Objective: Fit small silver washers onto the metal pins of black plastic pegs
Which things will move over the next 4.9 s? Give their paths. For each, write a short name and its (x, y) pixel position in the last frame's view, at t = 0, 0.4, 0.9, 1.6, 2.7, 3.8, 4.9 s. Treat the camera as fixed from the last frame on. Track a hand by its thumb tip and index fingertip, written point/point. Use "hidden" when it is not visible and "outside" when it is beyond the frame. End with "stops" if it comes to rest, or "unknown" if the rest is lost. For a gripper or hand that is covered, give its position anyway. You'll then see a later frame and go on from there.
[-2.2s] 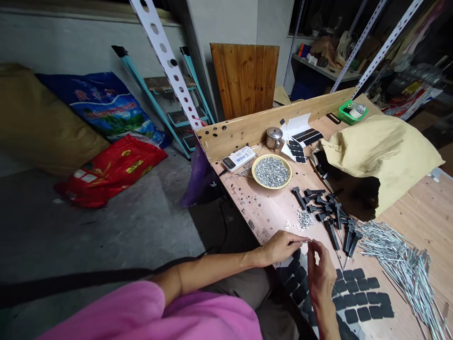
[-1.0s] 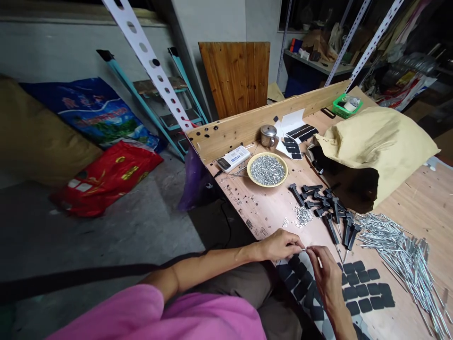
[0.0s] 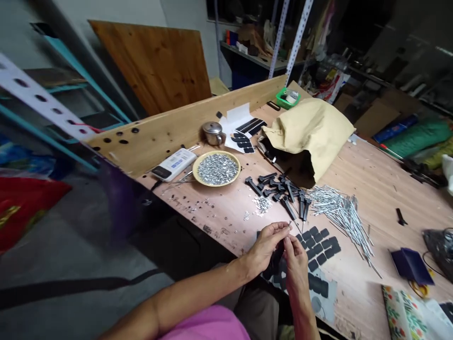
black plastic peg with metal pin: (287, 208) (287, 208) (287, 208) (287, 207) (257, 237) (261, 229) (264, 239)
left hand: (294, 230)/(289, 227) (298, 241)/(297, 233) (296, 226)/(295, 230) (298, 219)/(299, 221) (269, 233)/(271, 231) (275, 219)/(279, 217) (282, 238)/(287, 238)
right hand: (286, 238)/(280, 237) (340, 258)/(334, 260) (329, 263)/(320, 260) (334, 255)/(330, 258) unknown

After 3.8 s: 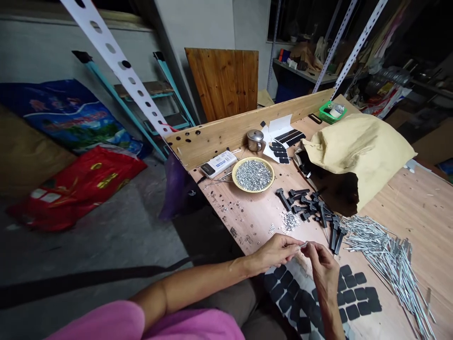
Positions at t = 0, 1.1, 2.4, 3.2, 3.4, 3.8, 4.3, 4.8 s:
black plastic peg with metal pin: (286, 253) (291, 270) (297, 281) (307, 281) (321, 291) hidden hidden hidden
black plastic peg with metal pin: (333, 235) (333, 235) (333, 235) (333, 235) (333, 235) (333, 235) (337, 237) (348, 252)
left hand: (304, 247)/(306, 244) (312, 276)/(314, 274) (309, 282)/(313, 279) (329, 265)/(322, 263) (343, 275)/(333, 270) (339, 256)/(336, 255) (340, 248)/(338, 243) (352, 242)/(348, 256)
right hand: (309, 244)/(304, 248) (317, 274)/(309, 270) (320, 286)/(313, 281) (329, 279)/(319, 274) (324, 278)/(315, 273) (378, 311)/(370, 304) (355, 316)/(343, 305) (359, 304)/(349, 302)

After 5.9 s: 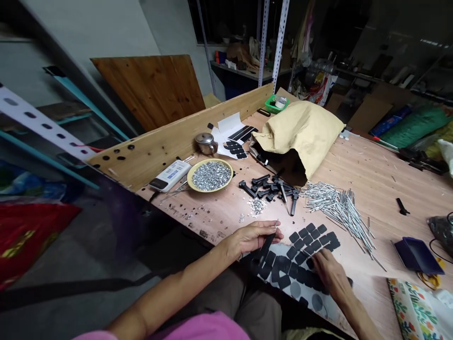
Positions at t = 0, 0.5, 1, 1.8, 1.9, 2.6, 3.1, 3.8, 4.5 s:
black plastic peg with metal pin: (265, 250) (239, 240) (236, 236) (246, 228) (249, 230) (254, 234) (255, 235) (258, 240) (262, 246)
left hand: (280, 231)/(280, 225) (256, 215)/(256, 217) (256, 215)/(257, 216) (265, 213)/(269, 213) (268, 216)/(273, 217) (271, 226)/(279, 223) (271, 230)/(279, 227) (275, 238)/(281, 240) (277, 241)/(280, 242)

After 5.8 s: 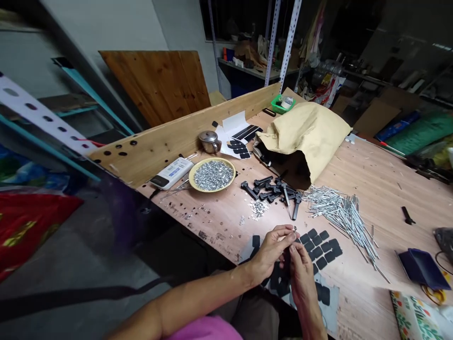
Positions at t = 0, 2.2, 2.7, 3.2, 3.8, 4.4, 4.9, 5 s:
black plastic peg with metal pin: (286, 195) (261, 228) (242, 238) (244, 242) (238, 230) (241, 228) (251, 230) (251, 231)
black plastic peg with metal pin: (296, 208) (296, 208) (298, 203) (311, 210) (285, 197) (291, 198) stops
left hand: (299, 235)/(298, 236) (274, 204)/(278, 204) (259, 215)/(263, 215) (263, 220)/(268, 220) (252, 211)/(257, 212) (257, 213)/(262, 213) (266, 220)/(273, 218) (265, 224)/(273, 222)

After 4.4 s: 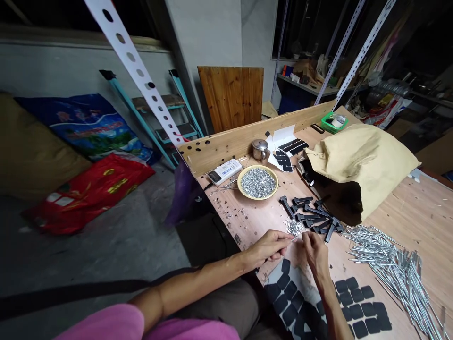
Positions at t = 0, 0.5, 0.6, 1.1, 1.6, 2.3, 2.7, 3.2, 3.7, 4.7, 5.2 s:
black plastic peg with metal pin: (275, 250) (285, 257) (285, 259) (287, 262) (290, 267) (302, 273) (353, 310) hidden hidden hidden hidden
black plastic peg with metal pin: (331, 230) (331, 230) (331, 230) (331, 230) (331, 230) (331, 230) (331, 230) (331, 230) (331, 230) (324, 249) (273, 265)
left hand: (295, 240)/(297, 240) (304, 253)/(309, 251) (302, 257)/(310, 257) (301, 262)/(311, 266) (304, 269)/(311, 269) (325, 259)/(322, 256) (344, 281)/(337, 269) (326, 265)/(329, 255) (328, 238)/(318, 229) (324, 242)/(318, 254) (296, 253)/(290, 245)
right hand: (304, 233)/(299, 240) (310, 251)/(306, 252) (309, 257)/(306, 257) (313, 268)/(308, 265) (314, 272)/(310, 271) (324, 270)/(315, 271) (352, 302)/(343, 298) (374, 334)/(353, 316) (362, 327)/(346, 316) unknown

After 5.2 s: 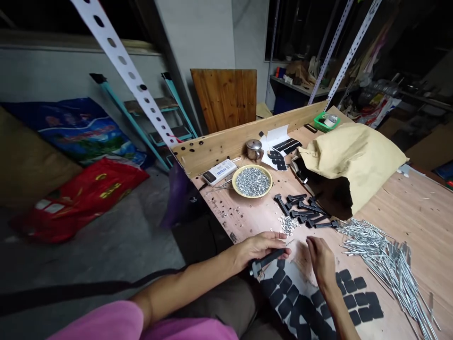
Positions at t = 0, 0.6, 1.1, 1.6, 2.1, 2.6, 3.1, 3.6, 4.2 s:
black plastic peg with metal pin: (268, 260) (269, 256) (286, 256) (288, 260) (294, 262) (298, 270) (304, 281) hidden hidden
left hand: (290, 247)/(285, 240) (293, 236)/(288, 243) (309, 251)/(304, 252) (303, 257)/(310, 258) (317, 274)/(311, 273) (316, 273)/(320, 278) (330, 263)/(321, 258) (325, 232)/(323, 228) (324, 234)/(325, 233)
right hand: (309, 238)/(306, 240) (301, 228)/(301, 233) (311, 250)/(318, 249) (310, 265)/(306, 258) (315, 270)/(312, 268) (320, 271)/(316, 278) (315, 272)/(310, 267) (376, 312)/(366, 302) (353, 321)/(339, 310)

